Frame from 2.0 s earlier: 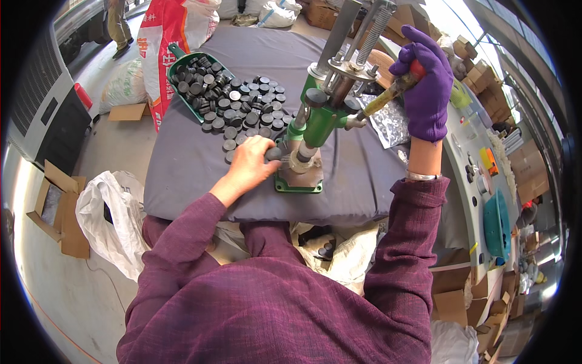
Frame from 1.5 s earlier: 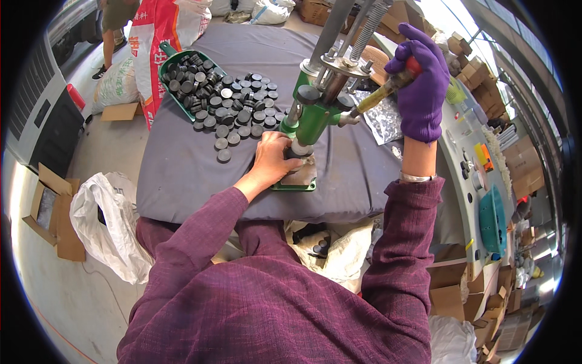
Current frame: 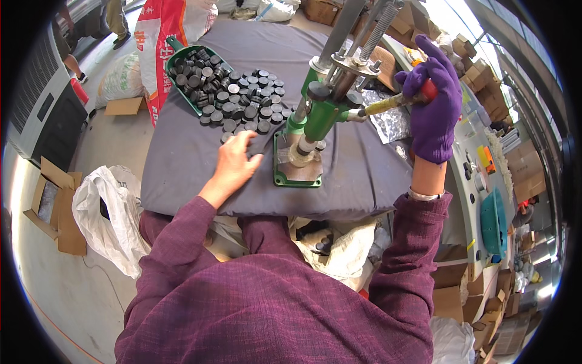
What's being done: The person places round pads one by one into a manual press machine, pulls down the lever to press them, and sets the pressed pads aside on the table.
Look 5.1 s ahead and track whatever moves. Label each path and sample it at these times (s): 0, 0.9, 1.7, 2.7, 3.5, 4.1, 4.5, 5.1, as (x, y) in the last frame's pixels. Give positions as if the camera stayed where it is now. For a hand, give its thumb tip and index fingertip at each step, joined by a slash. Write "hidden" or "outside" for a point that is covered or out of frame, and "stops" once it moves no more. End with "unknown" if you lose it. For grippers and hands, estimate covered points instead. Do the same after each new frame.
press lever with red knob: (393, 102) (365, 159) (392, 114) (372, 155) (388, 101) (385, 126) (357, 149) (383, 118)
round black pad: (252, 150) (325, 155) (325, 155) (325, 155) (325, 155) hidden hidden hidden
round black pad: (227, 138) (227, 138) (283, 152) hidden (324, 162) stops
round black pad: (240, 133) (240, 133) (240, 133) hidden (272, 150) (295, 149) hidden hidden
round black pad: (229, 126) (229, 126) (229, 126) (229, 126) (229, 126) (229, 126) (229, 126) (254, 138)
left hand: (259, 156)/(254, 137) (284, 153)/(283, 122) (282, 159)/(280, 133) (249, 148)/(250, 143) (271, 156)/(271, 133) (302, 158)/(292, 120) (264, 148)/(267, 124) (242, 146)/(242, 143)
right hand: (437, 69)/(416, 41) (376, 207)/(373, 186) (440, 92)/(421, 61) (389, 195)/(385, 169) (433, 64)/(408, 41) (441, 129)/(420, 95) (372, 196)/(366, 185) (436, 102)/(415, 77)

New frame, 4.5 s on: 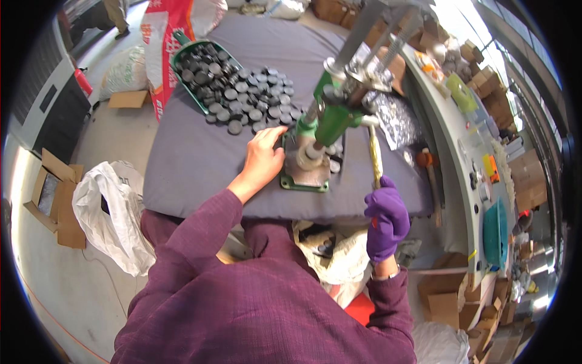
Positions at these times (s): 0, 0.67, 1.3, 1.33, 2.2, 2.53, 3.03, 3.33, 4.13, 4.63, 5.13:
press lever with red knob: (376, 164) (407, 136) (410, 134) (411, 135) (377, 165) (399, 156) (407, 144) stops
round black pad: (235, 127) (265, 142) (297, 158) (304, 160) hidden hidden hidden hidden hidden hidden hidden
round black pad: hidden hidden hidden hidden hidden hidden hidden hidden (263, 151) (310, 157) (312, 157)
left hand: (279, 152)/(284, 127) (256, 146)/(256, 143) (291, 164)/(291, 133) (297, 166)/(298, 134) (295, 155)/(301, 129) (293, 132)/(296, 118) (274, 143)/(279, 133) (265, 146)/(270, 137) (266, 161)/(268, 139) (310, 167)/(307, 130) (319, 165)/(309, 128)
right hand: (387, 213)/(382, 201) (461, 126)/(442, 96) (465, 122)/(445, 90) (466, 124)/(445, 90) (382, 217)/(375, 208) (442, 180)/(431, 151) (458, 149)/(440, 120) unknown

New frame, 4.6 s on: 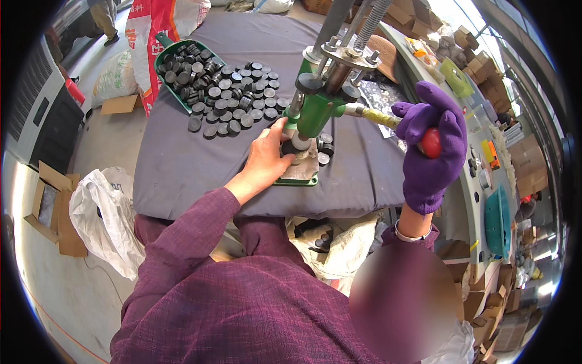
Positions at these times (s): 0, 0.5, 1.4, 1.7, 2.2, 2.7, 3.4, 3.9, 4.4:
press lever with red knob: (386, 120) (383, 124) (374, 159) (378, 162) (374, 162) (376, 164) (375, 164) (373, 164) hidden
left hand: (291, 157)/(284, 119) (300, 154)/(287, 117) (309, 160)/(299, 124) (311, 164)/(300, 127) (302, 165)/(294, 133) (221, 362)/(298, 323) unknown
right hand: (452, 119)/(421, 83) (450, 137)/(419, 99) (388, 200)/(379, 192) (389, 205)/(380, 194) (380, 221)/(374, 206) (385, 218)/(380, 203) stops

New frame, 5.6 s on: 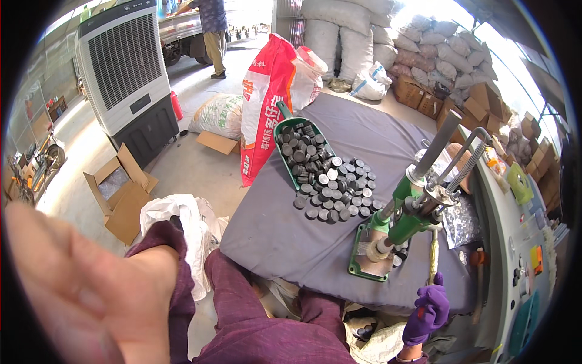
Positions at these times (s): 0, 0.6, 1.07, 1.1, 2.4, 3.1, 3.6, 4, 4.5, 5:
left hand: (218, 296)/(258, 188) (119, 314)/(117, 254) (119, 266)/(126, 182) (126, 260)/(137, 175) (382, 207)/(388, 204) (375, 209)/(377, 212) (361, 222)/(363, 218) (353, 226)/(352, 222) (326, 196)/(329, 193) (325, 242)/(322, 234)

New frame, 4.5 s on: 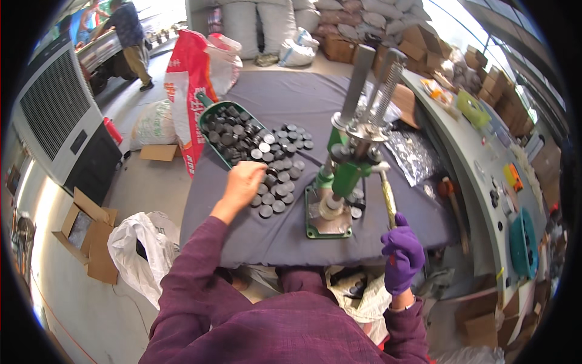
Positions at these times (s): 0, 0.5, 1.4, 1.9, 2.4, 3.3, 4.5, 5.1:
press lever with red knob: (390, 205) (395, 208) (392, 207) (393, 210) (393, 204) (392, 207) (411, 155) (408, 155)
round black pad: hidden hidden (311, 208) (312, 217) (298, 225) (296, 228) hidden hidden
left hand: (264, 173)/(266, 169) (279, 219)/(274, 212) (311, 216)/(309, 195) (314, 223)/(313, 202) (301, 230)/(300, 212) (298, 231)/(297, 220) (334, 214)/(326, 203) (337, 214)/(333, 196)
right hand: (398, 249)/(392, 237) (404, 253)/(400, 245) (401, 251)/(395, 235) (404, 254)/(398, 242) (410, 247)/(402, 233) (402, 253)/(396, 242) (449, 117)/(435, 94) (449, 114)/(431, 93)

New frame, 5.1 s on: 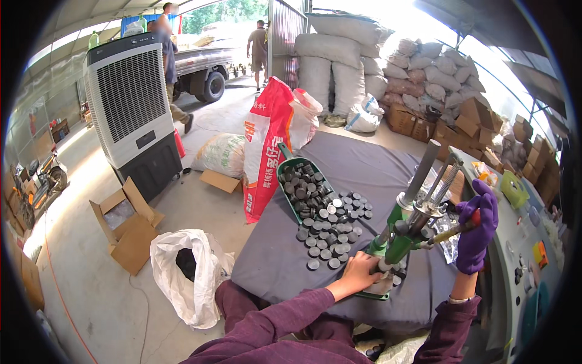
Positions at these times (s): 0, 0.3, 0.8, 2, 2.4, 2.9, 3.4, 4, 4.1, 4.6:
press lever with red knob: (451, 232) (452, 232) (451, 234) (453, 234) (455, 234) (452, 241) (431, 272) (454, 235) (452, 233) (454, 241)
left hand: (380, 278)/(380, 262) (380, 277)/(379, 260) (381, 278)/(380, 262) (356, 283)/(356, 271) (350, 284)/(354, 273) (345, 284)/(350, 274) (344, 285)/(349, 275) (326, 267)/(331, 259) (323, 264)/(325, 257) (339, 277)/(339, 272)
right hand: (487, 199)/(476, 181) (488, 200)/(477, 182) (489, 201)/(477, 182) (492, 204)/(484, 184) (490, 203)/(482, 183) (491, 218)/(477, 199) (430, 309)/(426, 299) (486, 199)/(479, 178) (484, 196)/(476, 176) (489, 215)/(483, 191)

